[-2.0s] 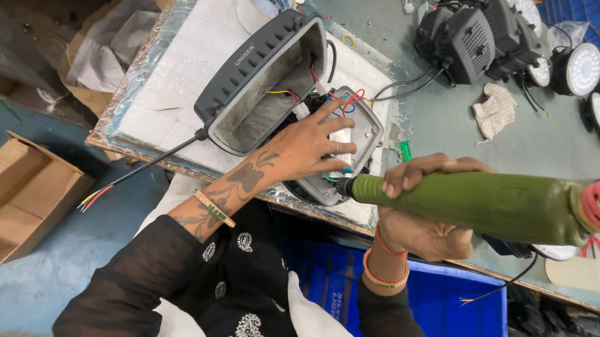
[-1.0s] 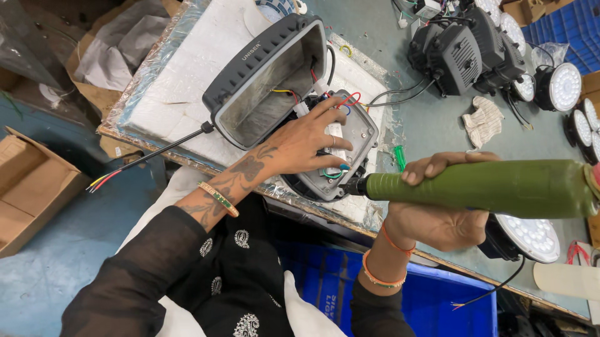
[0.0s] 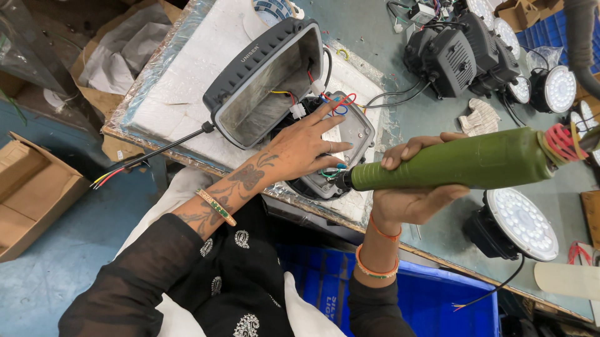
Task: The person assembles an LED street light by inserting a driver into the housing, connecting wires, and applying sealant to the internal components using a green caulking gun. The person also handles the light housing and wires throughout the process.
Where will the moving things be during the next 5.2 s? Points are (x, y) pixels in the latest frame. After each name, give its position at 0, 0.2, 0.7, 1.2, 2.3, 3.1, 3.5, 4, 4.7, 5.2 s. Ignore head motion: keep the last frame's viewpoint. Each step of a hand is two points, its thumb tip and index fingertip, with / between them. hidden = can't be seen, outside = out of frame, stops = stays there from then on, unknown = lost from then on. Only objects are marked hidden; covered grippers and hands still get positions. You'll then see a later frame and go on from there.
left hand: (340, 166)/(349, 149) (340, 165)/(345, 153) (341, 164)/(345, 153) (340, 163)/(343, 152) (312, 164)/(343, 159) stops

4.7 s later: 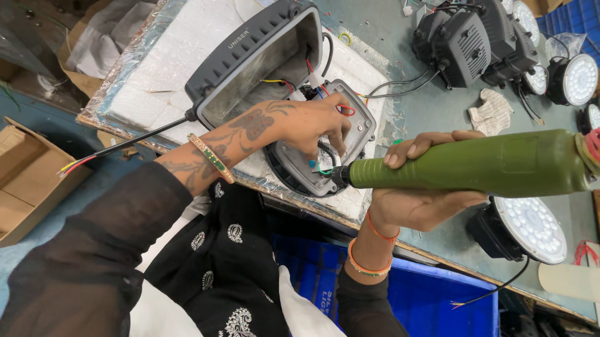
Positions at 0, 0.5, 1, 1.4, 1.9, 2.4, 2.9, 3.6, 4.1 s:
green electric screwdriver: (469, 166) (462, 172) (463, 173) (459, 173) (461, 182) (450, 192) (454, 186) (484, 160) (483, 150)
left hand: (306, 163)/(342, 157) (307, 162)/(341, 159) (306, 164)/(341, 160) (307, 163)/(342, 159) (310, 159)/(343, 162) (309, 164)/(342, 159) (309, 162)/(343, 157) (304, 157)/(340, 160) (321, 186)/(347, 152)
right hand: (488, 202)/(457, 140) (479, 208)/(452, 145) (479, 208)/(453, 145) (463, 202)/(452, 144) (458, 209)/(450, 156) (462, 224)/(441, 164) (458, 216)/(435, 161) (498, 191)/(472, 132) (488, 180)/(463, 124)

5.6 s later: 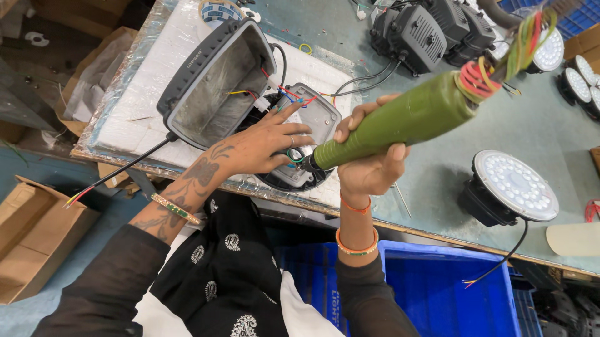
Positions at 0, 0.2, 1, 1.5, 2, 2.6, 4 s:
green electric screwdriver: (394, 124) (387, 130) (381, 127) (512, 17) hidden hidden outside
grey housing cover with cable: (217, 84) (217, 84) (217, 84) (217, 84) (217, 84) (243, 65) (331, 88)
LED light base with driver: (296, 139) (296, 139) (296, 139) (296, 139) (294, 136) (296, 145) (311, 149)
left hand: (284, 161)/(312, 143) (284, 160)/(312, 143) (284, 159)/(312, 143) (270, 172)/(284, 142) (194, 127)/(145, 102) (193, 61)/(192, 44) (283, 90)/(276, 50)
right hand: (402, 149)/(383, 102) (394, 157)/(381, 109) (396, 150)/(376, 105) (533, 28)/outside (315, 92)/(315, 86) (317, 103)/(311, 104) (365, 104)/(367, 67)

